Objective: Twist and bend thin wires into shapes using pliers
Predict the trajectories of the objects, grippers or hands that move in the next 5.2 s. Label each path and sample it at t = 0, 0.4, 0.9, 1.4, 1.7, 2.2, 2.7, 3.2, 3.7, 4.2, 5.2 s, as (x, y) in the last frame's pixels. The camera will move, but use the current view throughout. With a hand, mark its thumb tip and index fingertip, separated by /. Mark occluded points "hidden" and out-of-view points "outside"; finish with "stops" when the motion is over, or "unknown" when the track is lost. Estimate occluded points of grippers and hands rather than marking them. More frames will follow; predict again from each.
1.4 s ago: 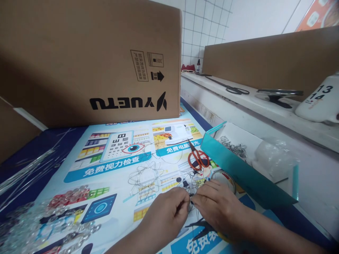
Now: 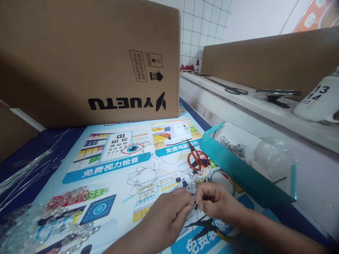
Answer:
small twisted wire piece with black wrapped stem: (195, 205) (192, 203) (191, 204) (193, 210) (193, 212) (192, 212) (193, 209) (193, 207) (193, 203) stops
left hand: (189, 204)/(190, 214) (188, 203)/(188, 211) (188, 201)/(187, 212) (188, 206)/(189, 219) (183, 215)/(189, 224) (179, 216)/(187, 222) (182, 210)/(185, 218) (187, 203)/(186, 213) (188, 202)/(188, 210) (193, 200)/(191, 213) (190, 204)/(186, 210)
right hand: (203, 206)/(202, 208) (201, 203)/(199, 208) (204, 210)/(194, 210) (201, 215)/(199, 220) (200, 222)/(197, 219) (202, 219)/(197, 218) (204, 208)/(199, 213) (200, 209)/(198, 210) (200, 205)/(202, 209) (199, 202)/(201, 206) (199, 205)/(201, 210)

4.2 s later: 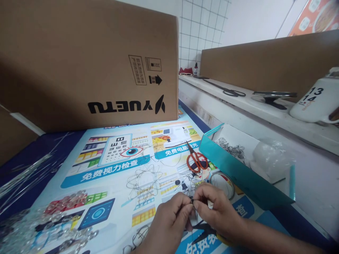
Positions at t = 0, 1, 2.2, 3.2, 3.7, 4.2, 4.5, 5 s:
small twisted wire piece with black wrapped stem: (192, 203) (191, 205) (192, 200) (189, 200) (168, 210) (158, 203) (160, 210) (164, 211)
left hand: (192, 203)/(191, 216) (189, 206)/(186, 213) (188, 200)/(192, 203) (186, 203)/(187, 215) (162, 216)/(162, 226) (157, 202)/(159, 214) (160, 203)/(159, 218) (164, 209)/(160, 225)
right hand: (198, 205)/(200, 209) (198, 207)/(200, 212) (196, 202)/(200, 207) (196, 202)/(196, 203) (176, 211)/(172, 212) (170, 199)/(166, 202) (166, 205)/(159, 204) (171, 208)/(166, 211)

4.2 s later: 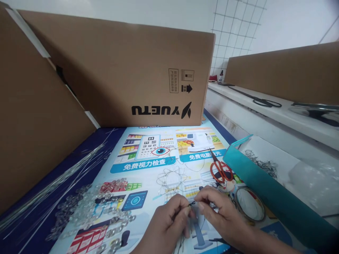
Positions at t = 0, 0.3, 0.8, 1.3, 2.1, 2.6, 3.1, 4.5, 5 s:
small twisted wire piece with black wrapped stem: (191, 206) (193, 213) (197, 216) (196, 212) (195, 216) (195, 219) (198, 224) (194, 218) (195, 224)
left hand: (192, 206)/(192, 217) (195, 207)/(191, 221) (198, 214)/(193, 228) (195, 209)/(191, 222) (189, 219)/(189, 228) (188, 221)/(188, 229) (191, 224)/(190, 235) (183, 220)/(186, 226) (186, 222)/(186, 231)
right hand: (202, 205)/(199, 208) (198, 211)/(192, 208) (203, 214)/(199, 216) (205, 203)/(206, 207) (205, 215)/(203, 216) (204, 216)/(204, 224) (208, 223)/(208, 230) (202, 217)/(199, 220) (208, 210)/(205, 215)

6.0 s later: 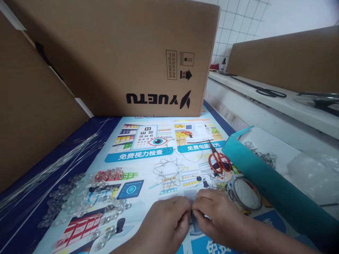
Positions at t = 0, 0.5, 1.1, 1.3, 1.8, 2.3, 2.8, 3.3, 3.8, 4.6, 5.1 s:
left hand: (183, 213)/(184, 221) (180, 215)/(182, 221) (183, 212)/(182, 223) (185, 211)/(183, 223) (181, 207)/(180, 218) (184, 213)/(185, 224) (185, 212)/(184, 224) (189, 212)/(186, 224) (187, 203)/(182, 215) (183, 213)/(182, 219) (183, 211)/(183, 218)
right hand: (198, 209)/(198, 217) (199, 210)/(199, 219) (199, 211)/(199, 215) (199, 215)/(201, 218) (199, 206)/(195, 212) (200, 209)/(199, 217) (203, 210)/(201, 217) (205, 211)/(203, 212) (202, 204)/(196, 205) (203, 209)/(199, 215) (201, 204)/(197, 209)

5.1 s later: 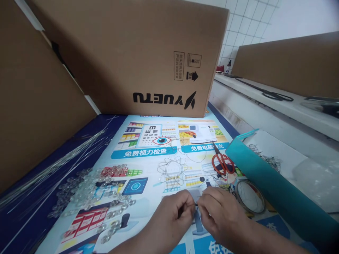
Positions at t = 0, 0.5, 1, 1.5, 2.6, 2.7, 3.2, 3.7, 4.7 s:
small twisted wire piece with black wrapped stem: (196, 207) (198, 209) (195, 204) (194, 206) (200, 208) (200, 208) (198, 211) (196, 210) (203, 207)
left hand: (188, 210)/(187, 217) (189, 212)/(187, 222) (195, 201)/(188, 212) (196, 203)/(187, 215) (197, 213)/(192, 221) (196, 214)/(192, 221) (191, 211)/(191, 222) (190, 208)/(188, 218) (199, 209)/(197, 221)
right hand: (205, 204)/(201, 209) (210, 206)/(208, 209) (206, 202)/(201, 205) (208, 208)/(199, 208) (210, 211)/(209, 211) (210, 213)/(209, 213) (210, 215)/(210, 214) (213, 212)/(212, 212) (215, 201)/(216, 207)

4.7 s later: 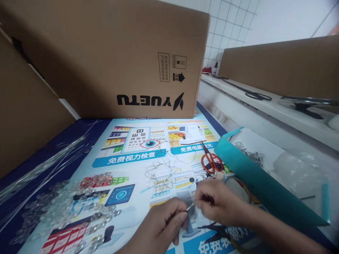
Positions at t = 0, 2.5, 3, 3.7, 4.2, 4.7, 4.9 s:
small twisted wire piece with black wrapped stem: (191, 207) hidden (263, 158) hidden hidden hidden hidden
right hand: (202, 200)/(203, 206) (230, 173)/(227, 174) (279, 157)/(283, 164) (211, 220)/(206, 223) outside outside outside

